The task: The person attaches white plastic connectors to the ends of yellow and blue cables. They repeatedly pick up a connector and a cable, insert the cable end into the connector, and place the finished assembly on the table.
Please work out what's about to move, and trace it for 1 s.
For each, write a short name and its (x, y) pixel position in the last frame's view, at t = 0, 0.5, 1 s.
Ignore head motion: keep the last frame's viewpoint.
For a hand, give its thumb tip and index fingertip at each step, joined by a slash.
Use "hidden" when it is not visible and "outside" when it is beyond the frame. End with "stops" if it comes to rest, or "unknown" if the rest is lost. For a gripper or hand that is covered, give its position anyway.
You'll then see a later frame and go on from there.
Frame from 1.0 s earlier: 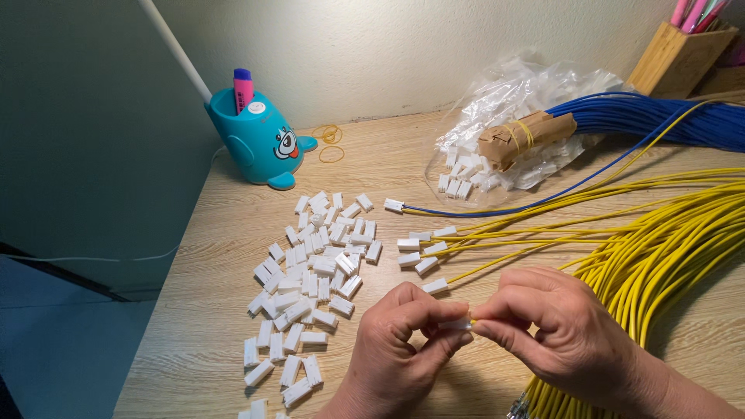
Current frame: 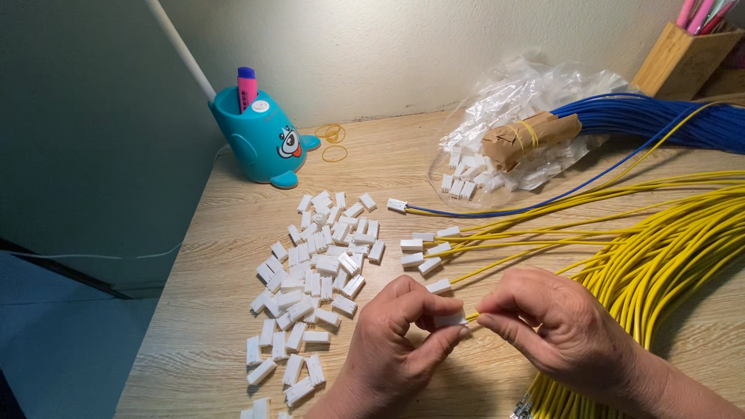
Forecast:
left hand: (467, 327)/(459, 309) (466, 331)/(458, 315) (463, 327)/(455, 290)

